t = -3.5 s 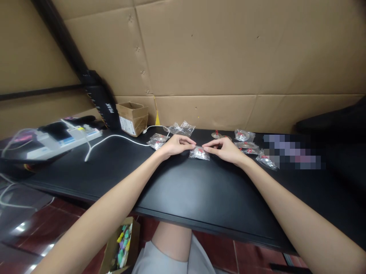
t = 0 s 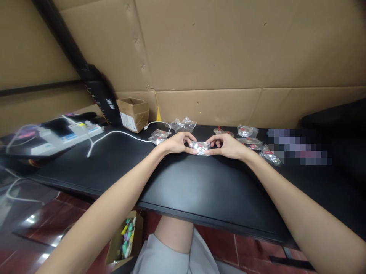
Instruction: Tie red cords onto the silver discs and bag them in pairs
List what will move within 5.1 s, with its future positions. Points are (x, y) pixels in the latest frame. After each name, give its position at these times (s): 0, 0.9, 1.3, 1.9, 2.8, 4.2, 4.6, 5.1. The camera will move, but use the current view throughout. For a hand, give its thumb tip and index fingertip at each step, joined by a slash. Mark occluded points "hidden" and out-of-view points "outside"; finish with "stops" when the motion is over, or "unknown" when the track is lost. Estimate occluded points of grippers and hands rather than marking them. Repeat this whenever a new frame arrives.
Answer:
clear plastic bag of silver discs: (201, 148) (202, 139) (201, 137) (203, 139) (175, 128) (159, 137) stops
clear plastic bag: (189, 124) (189, 124) (189, 124) (189, 124) (189, 124) (205, 142) (206, 145) (204, 146)
left hand: (197, 155)/(196, 143) (201, 143)/(193, 144) (201, 141)/(194, 141) (202, 136)/(198, 137) (177, 125)/(176, 124) (199, 143)/(194, 147) (201, 148)/(203, 149) (200, 149)/(200, 147)
right hand: (205, 154)/(206, 145) (205, 145)/(202, 138) (205, 145)/(203, 131) (204, 147)/(203, 139) (205, 139)/(201, 135) (211, 141)/(204, 130) (207, 149)/(217, 116) (209, 145)/(203, 143)

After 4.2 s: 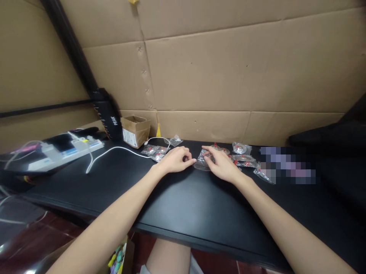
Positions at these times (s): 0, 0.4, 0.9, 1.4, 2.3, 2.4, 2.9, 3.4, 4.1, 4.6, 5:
silver disc with red cord: hidden hidden hidden hidden (215, 154) (214, 154) (215, 144) (202, 154) (199, 150) (196, 147) (196, 147)
silver disc with red cord: (215, 147) (215, 147) (215, 147) (215, 147) (215, 147) (215, 147) (215, 147) hidden hidden (212, 147) (206, 147)
left hand: (196, 160)/(192, 164) (198, 165)/(200, 165) (197, 165)/(197, 163) (197, 165)/(198, 155) (189, 154)/(196, 155) (190, 154)/(196, 155) (196, 155)/(201, 151) (202, 152)/(204, 150) (200, 147)/(201, 148) (198, 145)/(199, 147) (197, 148)/(197, 148)
right hand: (207, 157)/(201, 147) (204, 166)/(212, 135) (206, 162)/(200, 159) (206, 161)/(203, 158) (218, 153)/(217, 151) (218, 153)/(216, 154) (218, 141)/(217, 144) (210, 146)/(207, 143) (209, 156)/(208, 149) (217, 147)/(210, 143) (213, 151)/(204, 145)

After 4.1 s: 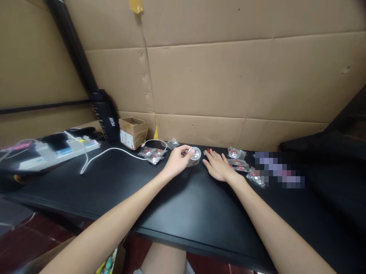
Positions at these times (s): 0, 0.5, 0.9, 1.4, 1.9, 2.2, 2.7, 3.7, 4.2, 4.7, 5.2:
silver disc with red cord: hidden (209, 151) (202, 151) (200, 153) (201, 155) (202, 153) (199, 157) hidden hidden hidden hidden
left hand: (196, 151)/(197, 152) (195, 149)/(196, 151) (193, 151)/(194, 152) (198, 156)/(200, 154) (199, 157)/(202, 157) (198, 156)/(203, 157) (199, 154)/(203, 157) (195, 151)/(197, 153) (196, 151)/(198, 150) (192, 167)/(195, 163) (193, 166)/(195, 162)
right hand: (205, 160)/(205, 152) (213, 151)/(207, 147) (209, 155)/(201, 149) (204, 149)/(204, 147) (204, 151)/(207, 147) (207, 150)/(212, 152) (203, 155)/(206, 156) (198, 156)/(196, 147) (197, 160)/(194, 152) (196, 157)/(199, 152) (199, 165)/(199, 160)

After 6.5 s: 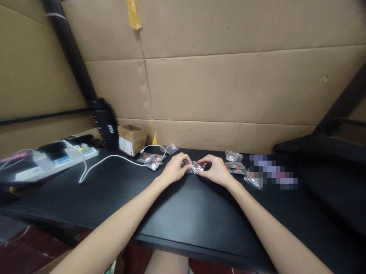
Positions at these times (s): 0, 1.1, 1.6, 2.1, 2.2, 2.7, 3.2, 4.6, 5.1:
left hand: (192, 165)/(191, 165) (193, 177)/(193, 167) stops
right hand: (198, 171)/(197, 165) (197, 172)/(195, 170) (198, 172)/(197, 172) (198, 171)/(198, 171) (198, 171)/(198, 171) (198, 172)/(198, 170) (196, 173)/(200, 170) (192, 166)/(195, 156) (188, 170)/(192, 156)

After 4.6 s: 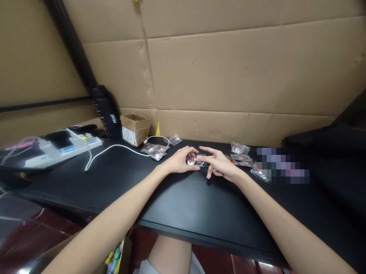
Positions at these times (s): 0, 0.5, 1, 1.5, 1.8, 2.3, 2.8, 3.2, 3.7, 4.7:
clear plastic bag: (196, 160) (193, 159) (189, 162) (190, 163) (191, 161) (192, 156) (196, 157) (197, 158) (197, 159) (198, 163)
left hand: (199, 170)/(199, 154) (199, 170)/(200, 154) (192, 153)/(190, 155) (192, 155)/(190, 157) (194, 153)/(192, 155) (195, 153)/(192, 155) (196, 154)/(193, 155) (193, 158)/(192, 158) (194, 158)/(194, 155) (191, 160)/(193, 160)
right hand: (197, 157)/(199, 147) (193, 161)/(196, 148) (194, 158)/(199, 146) (195, 158)/(196, 147) (196, 157)/(197, 147) (202, 154)/(206, 149) (201, 157)/(203, 159) (203, 158)/(203, 160) (203, 157)/(203, 157) (205, 159)/(201, 160)

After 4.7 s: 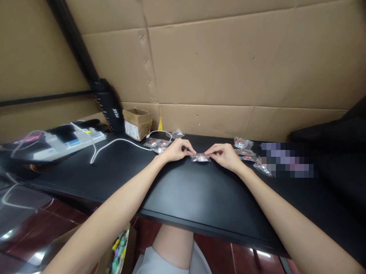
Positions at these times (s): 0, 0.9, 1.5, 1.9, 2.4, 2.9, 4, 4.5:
left hand: (194, 154)/(196, 154) (200, 153)/(196, 156) (204, 160)/(203, 155) (204, 161)/(203, 153) (207, 161)/(203, 158) (203, 159)/(201, 155) stops
right hand: (208, 153)/(204, 154) (213, 153)/(204, 156) (206, 155)/(206, 156) (205, 158)/(206, 156) (205, 156)/(205, 150) (209, 149)/(208, 153) (201, 155)/(204, 157) (202, 157)/(206, 156)

